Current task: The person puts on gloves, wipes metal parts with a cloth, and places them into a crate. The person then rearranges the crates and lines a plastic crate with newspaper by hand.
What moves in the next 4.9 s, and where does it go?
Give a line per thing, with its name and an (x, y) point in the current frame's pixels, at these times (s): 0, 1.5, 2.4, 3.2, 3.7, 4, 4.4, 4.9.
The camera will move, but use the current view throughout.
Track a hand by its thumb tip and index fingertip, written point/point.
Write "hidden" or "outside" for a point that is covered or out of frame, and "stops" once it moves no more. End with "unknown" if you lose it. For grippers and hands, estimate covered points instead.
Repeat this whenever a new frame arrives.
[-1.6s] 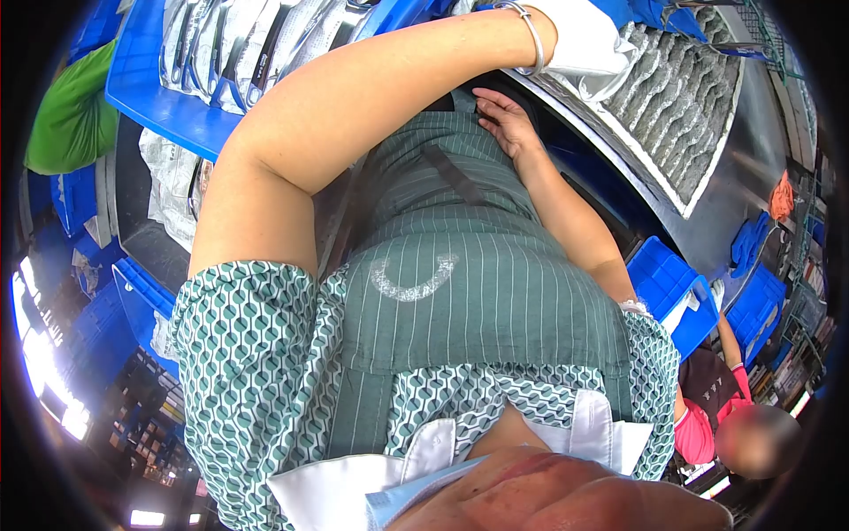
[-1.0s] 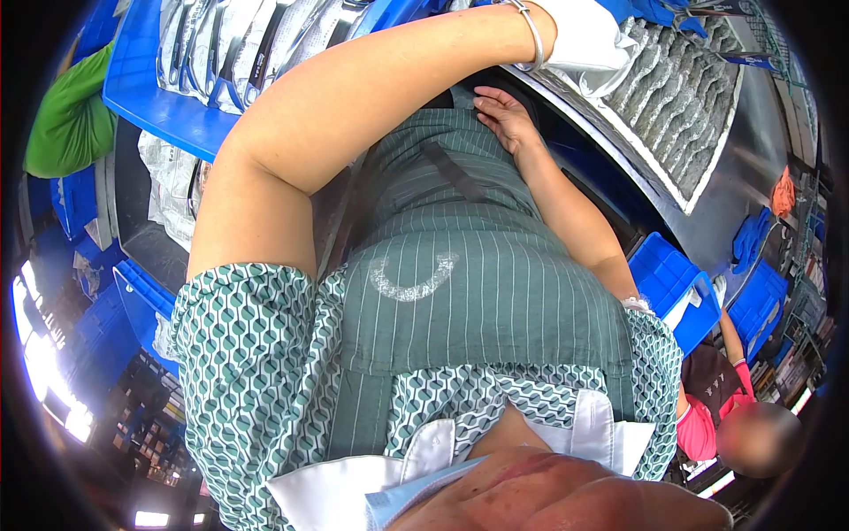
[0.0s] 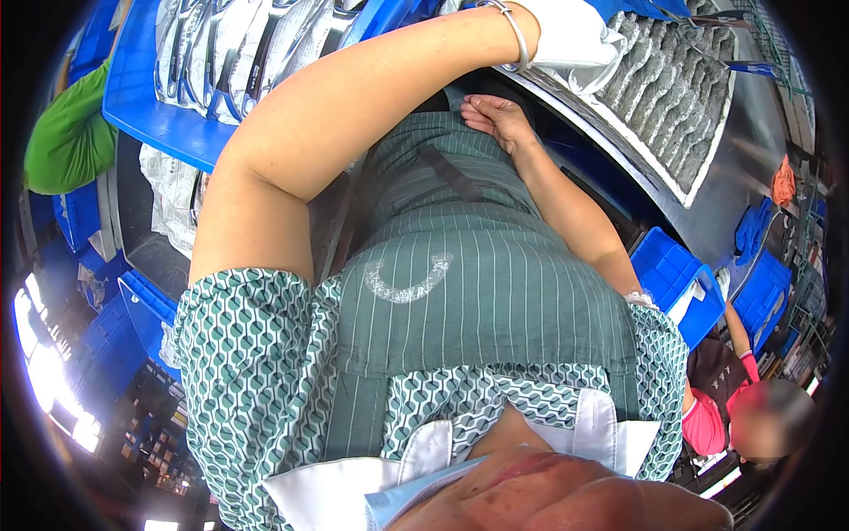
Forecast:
left hand: (619, 53)/(584, 49) (634, 80)/(599, 66) (604, 99)/(575, 99) (643, 131)/(609, 120) (637, 127)/(605, 116) (629, 153)/(596, 134) (621, 138)/(585, 124) outside/(594, 4)
right hand: (473, 98)/(467, 98) (552, 181)/(570, 161) (621, 131)/(637, 128) (661, 48)/(635, 10) (660, 26)/outside (665, 23)/(606, 13) outside unknown

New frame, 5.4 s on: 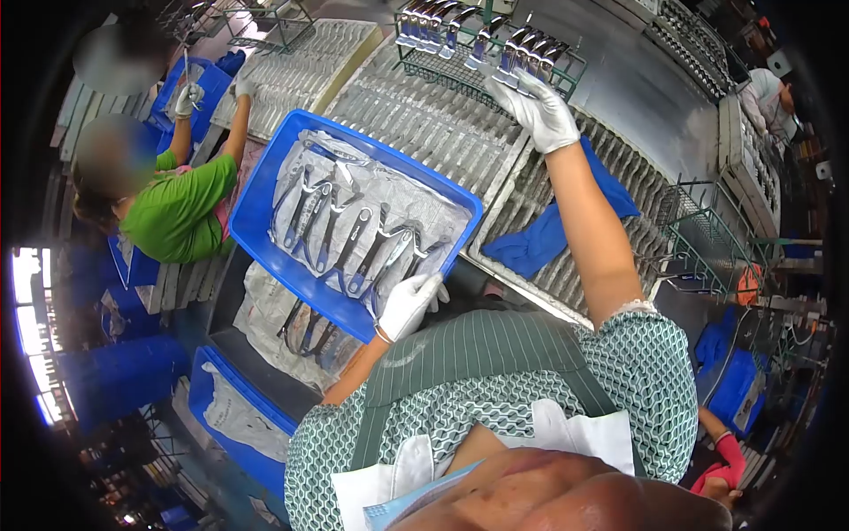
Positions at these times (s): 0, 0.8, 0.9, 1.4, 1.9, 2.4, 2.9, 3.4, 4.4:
blue cloth: (554, 226) (554, 226) (554, 226) (554, 226) (560, 212) (494, 207) (519, 210) (536, 217) hidden
bunch of chrome handles: (528, 56) (581, 84) (587, 95) (509, 233) (502, 223) (513, 233) (522, 244) (540, 226) (506, 263)
left hand: (439, 276)/(445, 297) (444, 235)/(458, 233) (458, 225)/(465, 215) (523, 242)/(532, 249) (522, 224)/(525, 225) (540, 259)/(532, 260) (550, 265)/(547, 262) (562, 254)/(563, 244) (516, 328)/(507, 312)
right hand: (520, 77)/(507, 66) (543, 97)/(536, 85) (541, 121)/(533, 112) (500, 269)/(490, 272) (568, 206)/(584, 205) (523, 252)/(519, 235) (554, 229)/(541, 217) (573, 223)/(572, 220) (452, 238)/(452, 251)

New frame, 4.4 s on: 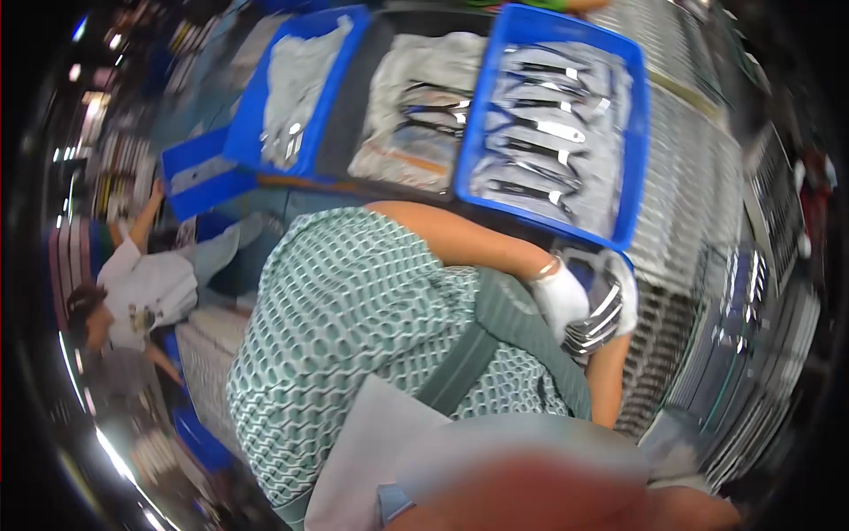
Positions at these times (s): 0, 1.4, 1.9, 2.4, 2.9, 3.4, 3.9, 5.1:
bunch of chrome handles: (593, 312) (317, 98) (326, 106) (317, 111) (317, 110) hidden hidden hidden
bunch of chrome handles: (724, 241) (724, 241) (724, 241) (724, 241) (724, 241) (724, 241) (724, 241) (688, 356)
left hand: (555, 347)/(560, 330) (307, 115)/(310, 117) (302, 106)/(307, 105) (290, 110)/(299, 105) (277, 117)/(282, 112) (305, 49)/(306, 42) (479, 115)/(493, 109) (534, 253)/(546, 254)
right hand: (611, 260)/(596, 260) (474, 91)/(476, 88) (481, 101)/(480, 102) (475, 110)/(476, 110) (480, 118)/(481, 119) (512, 151)/(511, 148) (652, 436)/(650, 452) (665, 418)/(670, 412)

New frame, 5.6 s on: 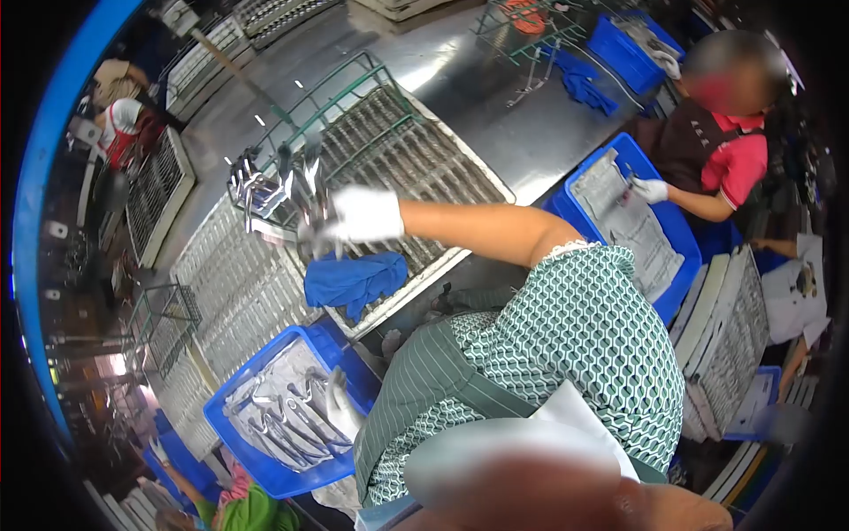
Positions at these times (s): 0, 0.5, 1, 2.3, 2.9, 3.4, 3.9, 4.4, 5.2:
blue cloth: (353, 281) (353, 281) (342, 282) (342, 320) (332, 284) stops
bunch of chrome handles: (308, 192) (335, 331) (310, 381) (354, 342) (300, 354) (341, 375) (366, 375) (351, 414) outside
bunch of chrome handles: (259, 196) (259, 196) (259, 196) (259, 196) (259, 196) (348, 161) (317, 217) (326, 365) (380, 510)
left hand: (336, 385)/(333, 372) (348, 339)/(368, 321) (309, 374)/(309, 358) (385, 359)/(393, 337) (332, 359)/(327, 339) (349, 372)/(372, 366) (409, 389)/(404, 365) (371, 411)/(377, 395) outside/(458, 522)
right hand: (319, 241)/(312, 242) (356, 361)/(385, 367) (355, 283)/(350, 259) (317, 325)/(314, 316) (355, 157)/(358, 125) (334, 144)/(322, 140) (309, 251)/(302, 253) (355, 398)/(351, 401) outside

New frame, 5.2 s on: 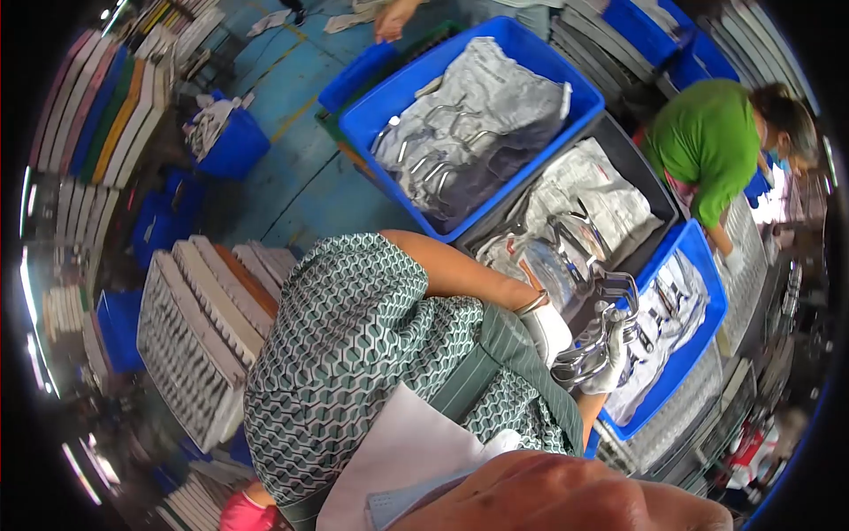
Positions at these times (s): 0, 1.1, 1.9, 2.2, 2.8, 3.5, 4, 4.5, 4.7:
bunch of chrome handles: (574, 361) (493, 128) (551, 143) (547, 137) (554, 131) hidden hidden (563, 131) (563, 131)
bunch of chrome handles: (610, 305) (620, 302) (618, 322) (615, 322) (615, 324) (626, 297) (596, 229) (521, 94) (518, 93)
left hand: (540, 377)/(542, 371) (474, 135)/(471, 122) (544, 132)/(545, 132) (540, 125)/(542, 125) (542, 112)/(555, 118) (556, 110)/(554, 107) (603, 239)/(600, 254) (507, 91)/(512, 97) (505, 83)/(506, 86)
right hand: (621, 330)/(611, 312) (625, 299)/(618, 289) (623, 330)/(618, 324) (619, 328)/(615, 322) (616, 326)/(615, 321) (602, 291)/(596, 287) (563, 249)/(545, 253) (582, 313)/(580, 302) (580, 319)/(579, 310)

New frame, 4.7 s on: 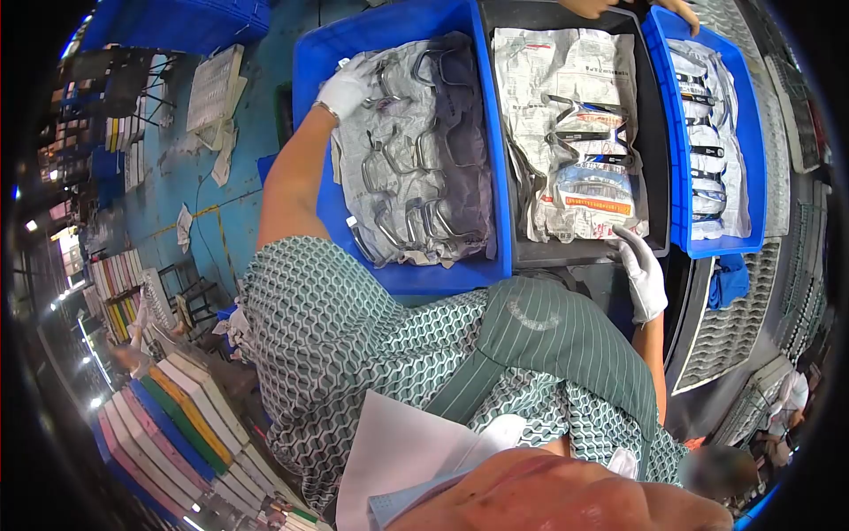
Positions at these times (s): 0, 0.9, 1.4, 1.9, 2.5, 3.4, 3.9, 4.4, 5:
bunch of chrome handles: (378, 82) (366, 87) (391, 94) stops
blue crate full of chrome handles: (706, 133) (706, 133) (706, 133) (738, 144) (623, 51) hidden hidden hidden hidden
blue crate lined with grey paper: (402, 149) (402, 149) (402, 149) (402, 149) (402, 149) (446, 159) (439, 163) (442, 158) (443, 166)
left hand: (359, 91)/(364, 89) (348, 108)/(345, 94) (540, 148)/(537, 137) (731, 101)/(720, 81) outside (348, 253)/(346, 253) (335, 271)/(341, 267) stops
right hand: (623, 245)/(618, 229) (625, 260)/(619, 245) (719, 289)/(707, 272) (810, 257)/(800, 224) (759, 305)/(798, 249) (670, 186)/(684, 177) (673, 183)/(686, 182) (671, 183)/(683, 179) (632, 161)/(645, 133)

